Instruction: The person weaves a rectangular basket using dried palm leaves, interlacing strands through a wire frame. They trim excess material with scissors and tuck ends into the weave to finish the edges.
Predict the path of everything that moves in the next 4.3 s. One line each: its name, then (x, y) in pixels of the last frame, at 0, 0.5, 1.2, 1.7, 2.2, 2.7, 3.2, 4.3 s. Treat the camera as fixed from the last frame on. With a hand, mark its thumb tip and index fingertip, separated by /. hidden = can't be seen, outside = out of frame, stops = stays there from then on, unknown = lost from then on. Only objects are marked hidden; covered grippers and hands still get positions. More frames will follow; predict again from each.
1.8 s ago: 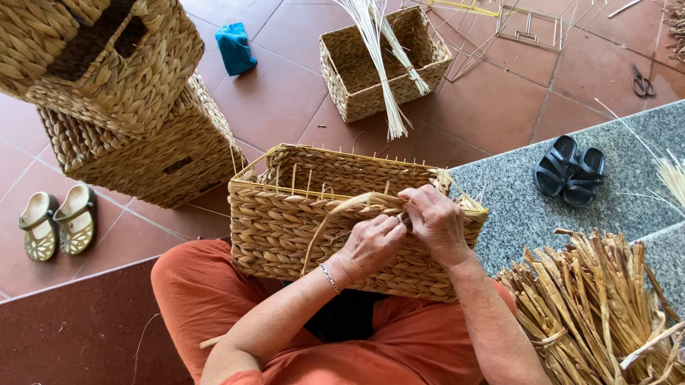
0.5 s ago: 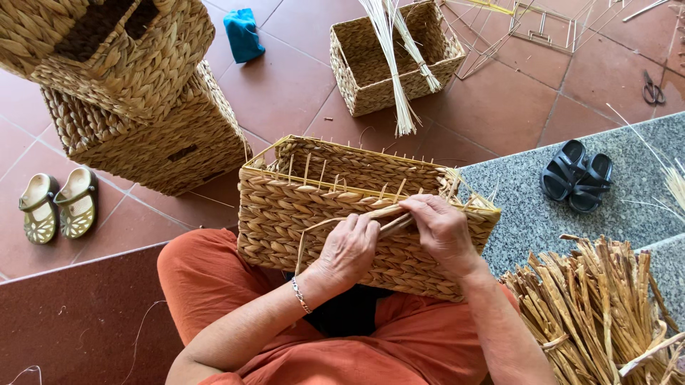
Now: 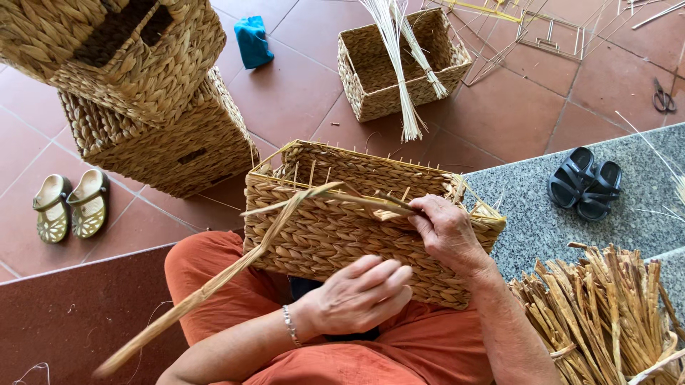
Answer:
long dried palm leaf strand: (262, 248) (291, 265) (360, 283) (356, 282) (384, 234) (300, 235) (294, 185) (301, 219)
left hand: (395, 300)/(409, 287) (402, 208)/(405, 189) (359, 214)/(373, 194) (368, 218)/(359, 217) (368, 261)/(368, 239) (372, 214)/(378, 196) (383, 229)/(390, 218) (345, 221)/(345, 207)
right hand: (413, 216)/(413, 205) (416, 215)/(415, 204) (397, 211)/(402, 210) (398, 200)/(405, 202) (402, 204)/(397, 192) (403, 204)/(399, 196) (396, 203)/(396, 199) (392, 196)/(401, 185)

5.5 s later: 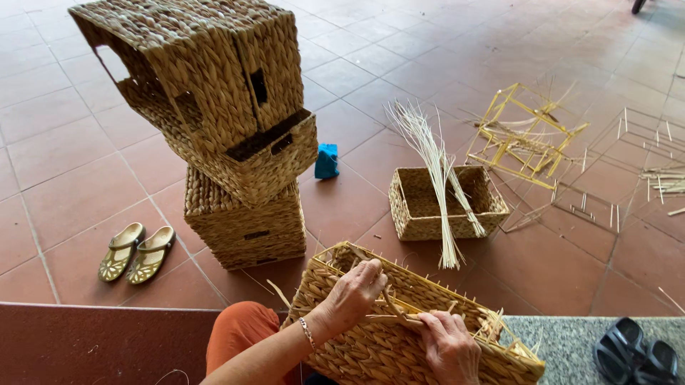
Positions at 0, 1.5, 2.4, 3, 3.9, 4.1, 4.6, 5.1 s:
unfinished woven basket with yellow wire rim: (405, 326) (392, 317) (394, 327) (402, 340) (401, 340) (403, 341) stops
long dried palm leaf strand: (364, 318) (356, 351) (346, 358) (364, 337) (351, 337) (353, 337) (354, 338) (357, 334)
left hand: (386, 293)/(382, 277) (413, 326)/(421, 332) (416, 331)/(416, 328) (373, 273)/(370, 269) (376, 301)/(370, 298) (371, 304)/(372, 302) (367, 316)/(366, 309) (376, 301)/(368, 297)
right hand: (423, 326)/(423, 313) (411, 349)/(417, 328) (416, 341)/(420, 331) (421, 334)/(430, 323) (422, 324)/(431, 314) (423, 325)/(431, 309) stops

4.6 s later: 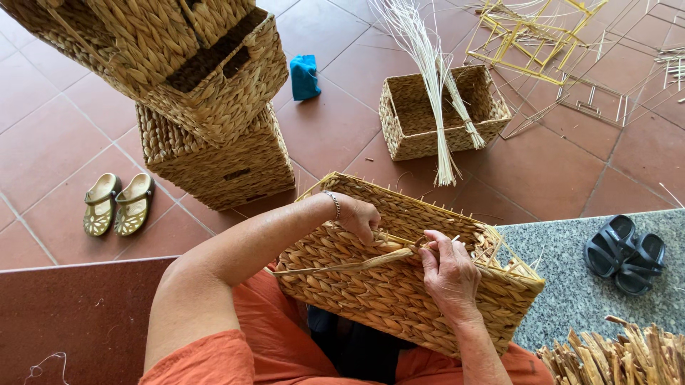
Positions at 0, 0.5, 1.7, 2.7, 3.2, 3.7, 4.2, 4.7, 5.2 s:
unfinished woven basket with yellow wire rim: (402, 266) (406, 266) (398, 270) (430, 264) stops
long dried palm leaf strand: (353, 265) (357, 261) (358, 238) (324, 219) (328, 215) (352, 218) (323, 247) (321, 246) (304, 256)
left hand: (365, 243)/(365, 237) (373, 229)/(365, 226) (307, 221)/(307, 212) (377, 244)/(392, 233) (414, 232)/(407, 231) (405, 253)/(413, 244) (373, 251)/(372, 247) (380, 237)/(387, 228) (410, 228)/(408, 223)
right hand: (422, 250)/(429, 232) (423, 250)/(430, 230) (528, 289)/(516, 280) (429, 243)/(428, 230) (436, 239)/(431, 231) (421, 237)/(417, 231) (418, 229)/(421, 233) (413, 238)/(405, 228) (420, 235)/(421, 227)

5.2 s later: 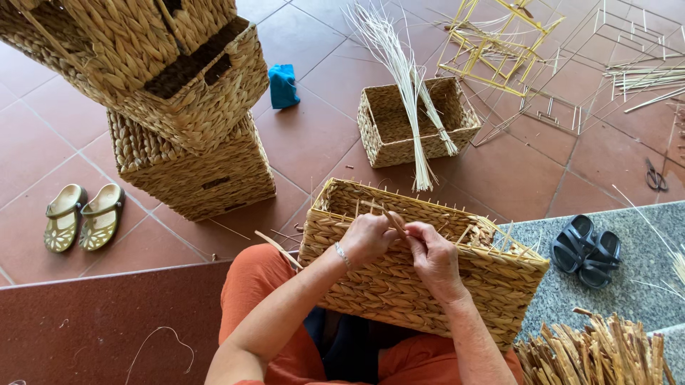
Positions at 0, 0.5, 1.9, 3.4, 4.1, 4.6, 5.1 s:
unfinished woven basket with yellow wire rim: (417, 264) (419, 265) (422, 280) (432, 267) stops
long dried palm leaf strand: (294, 262) (291, 259) (379, 264) (356, 272) (393, 259) (388, 261) (384, 262)
long dried palm leaf strand: hidden hidden (586, 348) (268, 286) (306, 268) stops
left hand: (397, 230)/(395, 226) (362, 231)/(366, 219) (369, 242)/(371, 229) (255, 194)/(244, 173) (396, 242)/(396, 230) (405, 251)/(402, 246) (368, 287)/(369, 269)
right hand: (408, 236)/(408, 229) (397, 241)/(394, 237) (582, 363)/(593, 371) (407, 255)/(410, 244) (410, 257)/(410, 251) (412, 255)/(412, 250) (410, 232)/(408, 224)

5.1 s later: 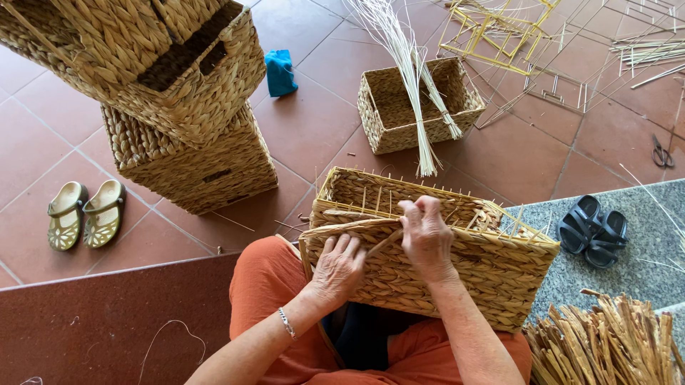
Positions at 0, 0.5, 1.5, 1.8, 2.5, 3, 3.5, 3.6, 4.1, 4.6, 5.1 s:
unfinished woven basket with yellow wire rim: (428, 251) (425, 252) (428, 253) (428, 251) (435, 251) (436, 250) (397, 226) (389, 221) stops
long dried palm leaf strand: (380, 244) (362, 226) (326, 189) (322, 195) (311, 221) (265, 240) hidden hidden hidden hidden hidden
long dried palm leaf strand: (305, 248) (306, 294) (295, 253) (301, 249) (301, 255) (320, 311) (348, 221) (351, 218) (327, 215) (326, 235) (324, 223)
left hand: (365, 269)/(365, 251) (339, 223)/(321, 215) (388, 242)/(387, 238) (355, 218)/(357, 205) (335, 247)/(337, 237) (336, 231)/(353, 215) (404, 208)/(398, 211) (406, 215)/(401, 219) (385, 228)/(379, 217) (380, 233)/(372, 231) (383, 241)/(379, 234)
right hand: (405, 213)/(404, 205) (395, 233)/(390, 220) (393, 218)/(393, 216) (388, 227)/(390, 224) (387, 211)/(383, 208) (388, 219)/(387, 209) (423, 214)/(419, 203) (423, 204)/(422, 198) (411, 209)/(411, 201) (413, 213)/(409, 208) (403, 222)/(397, 209)

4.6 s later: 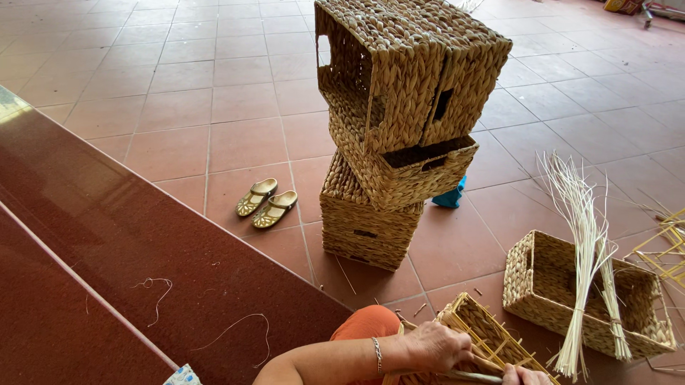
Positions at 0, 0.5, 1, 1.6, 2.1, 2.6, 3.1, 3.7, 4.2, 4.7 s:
unfinished woven basket with yellow wire rim: (476, 348) (473, 351) (477, 353) outside outside outside stops
long dried palm leaf strand: hidden hidden hidden (402, 321) (400, 296) (370, 318) (386, 308) (384, 301) (360, 337) (349, 336)
long dried palm leaf strand: (412, 326) (414, 315) (413, 311) outside outside (374, 374) outside (374, 328) (381, 324) (380, 323)
left hand: (471, 361)/(462, 354) (464, 371)/(462, 361) (479, 370)/(482, 362) (456, 333)/(458, 337) (447, 347)/(468, 341) (424, 328)/(432, 322) (430, 349)/(431, 341) (441, 371)/(451, 362) (447, 346)/(448, 344) (447, 346)/(456, 340)
right hand: (504, 367)/(504, 359) (488, 367)/(489, 351) (494, 367)/(497, 354) (474, 358)/(480, 340) (470, 347)/(469, 340) (471, 342)/(478, 352) (468, 337)/(478, 336) (468, 347)/(470, 340) (467, 343)/(469, 336) (462, 340)/(463, 335)

